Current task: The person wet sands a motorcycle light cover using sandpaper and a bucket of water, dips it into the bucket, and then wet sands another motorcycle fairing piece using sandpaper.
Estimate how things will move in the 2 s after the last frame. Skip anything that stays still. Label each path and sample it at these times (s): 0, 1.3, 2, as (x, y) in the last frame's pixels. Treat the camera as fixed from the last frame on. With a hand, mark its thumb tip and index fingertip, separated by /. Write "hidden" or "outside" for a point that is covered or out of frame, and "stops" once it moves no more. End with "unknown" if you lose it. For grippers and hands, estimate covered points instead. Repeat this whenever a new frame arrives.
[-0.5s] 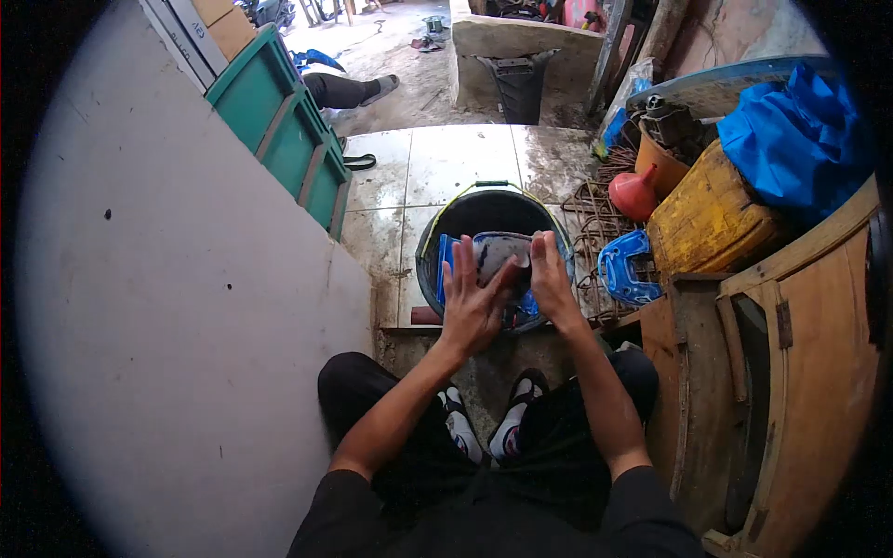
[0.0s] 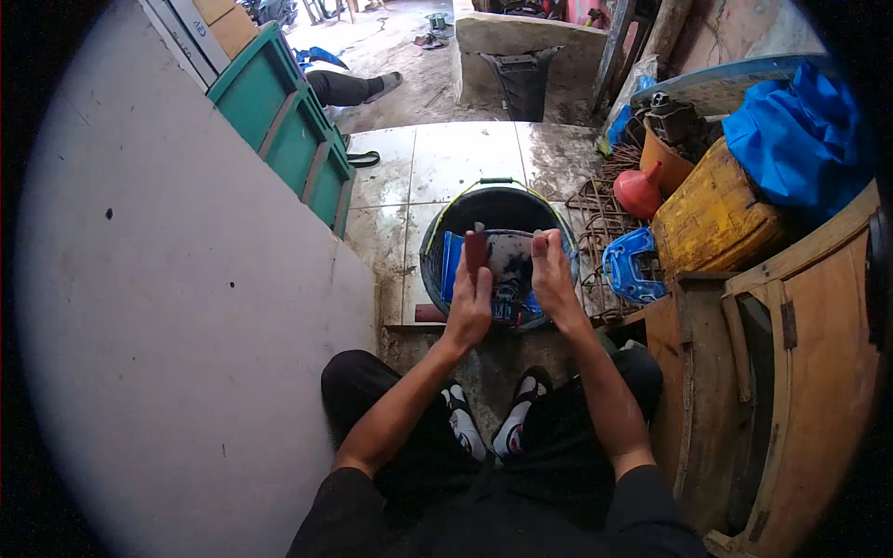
left hand: (480, 267)/(472, 240) (461, 254)/(456, 239) (462, 276)/(468, 244)

